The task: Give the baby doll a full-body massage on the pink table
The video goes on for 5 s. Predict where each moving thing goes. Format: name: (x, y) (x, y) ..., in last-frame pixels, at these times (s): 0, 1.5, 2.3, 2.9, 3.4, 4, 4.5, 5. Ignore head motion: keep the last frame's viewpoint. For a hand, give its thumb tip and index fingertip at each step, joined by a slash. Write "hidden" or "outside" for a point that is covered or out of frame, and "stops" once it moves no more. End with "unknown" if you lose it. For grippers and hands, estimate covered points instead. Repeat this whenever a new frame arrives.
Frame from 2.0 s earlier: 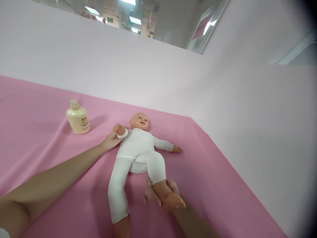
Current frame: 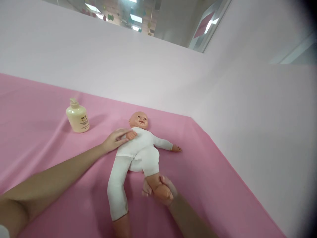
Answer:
left hand: (129, 137)/(132, 131) (122, 130)/(123, 126) (127, 140)/(133, 133) (125, 130)/(118, 123) (126, 135)/(131, 129) (127, 138)/(135, 135) stops

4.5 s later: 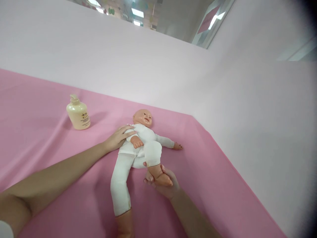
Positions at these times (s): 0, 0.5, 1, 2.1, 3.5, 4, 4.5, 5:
right hand: (160, 164)/(147, 164) (166, 180)/(144, 176) (161, 167)/(147, 168) (163, 173)/(147, 176) (163, 175)/(152, 182) unknown

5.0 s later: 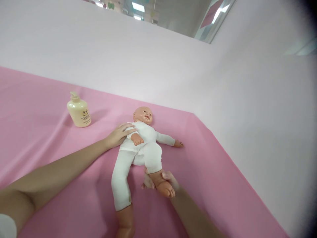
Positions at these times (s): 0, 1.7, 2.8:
left hand: (128, 133)/(137, 130) (124, 125)/(122, 119) (127, 133)/(137, 130)
right hand: (163, 173)/(148, 176) (170, 202)/(150, 197) (159, 161)/(151, 167)

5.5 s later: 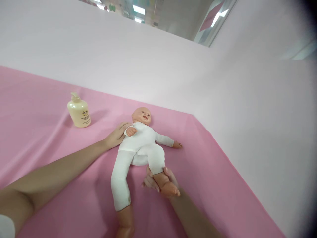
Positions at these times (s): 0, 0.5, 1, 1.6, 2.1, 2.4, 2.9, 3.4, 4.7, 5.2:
left hand: (128, 132)/(133, 125) (127, 133)/(136, 129) (127, 133)/(136, 129) (128, 130)/(132, 124) (124, 124)/(122, 119) (123, 124)/(122, 118) (124, 125)/(124, 121) (127, 133)/(135, 129) (128, 132)/(134, 127) (129, 129)/(130, 121)
right hand: (166, 167)/(152, 178) (162, 159)/(153, 172) (161, 159)/(154, 173) (168, 168)/(154, 183) (164, 203)/(145, 208) (162, 223)/(143, 211) (175, 213)/(155, 220) (168, 170)/(153, 185) (156, 184)/(140, 191) (159, 214)/(145, 205)

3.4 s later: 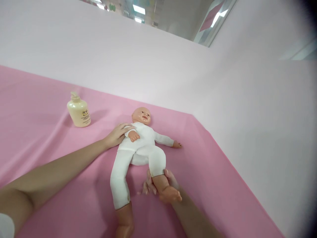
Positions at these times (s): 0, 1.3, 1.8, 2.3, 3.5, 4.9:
left hand: (127, 133)/(135, 128) (128, 132)/(134, 127) (128, 129)/(130, 121) (128, 128)/(129, 121) (125, 132)/(134, 127) (123, 126)/(123, 117)
right hand: (167, 169)/(153, 184) (156, 183)/(139, 190) (158, 213)/(144, 204) (159, 214)/(143, 199) (158, 161)/(150, 161) (164, 183)/(147, 177)

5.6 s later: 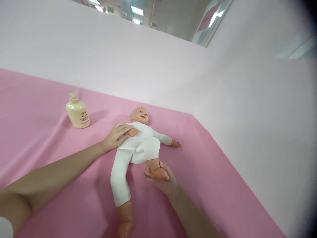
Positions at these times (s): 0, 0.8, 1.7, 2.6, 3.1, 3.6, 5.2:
baby doll in white clothes: (137, 145) (136, 146) (137, 144) (137, 145) (137, 144) (138, 145) (136, 159)
left hand: (128, 135)/(133, 128) (116, 119)/(112, 116) (127, 134)/(134, 128) (122, 125)/(121, 121) (131, 143)/(137, 132) (133, 147)/(140, 139) (115, 153)/(109, 140)
right hand: (158, 162)/(152, 167) (167, 203)/(145, 205) (158, 159)/(151, 165) (174, 219)/(146, 206) (157, 163)/(151, 167) (155, 161)/(150, 163) (146, 178)/(144, 159)

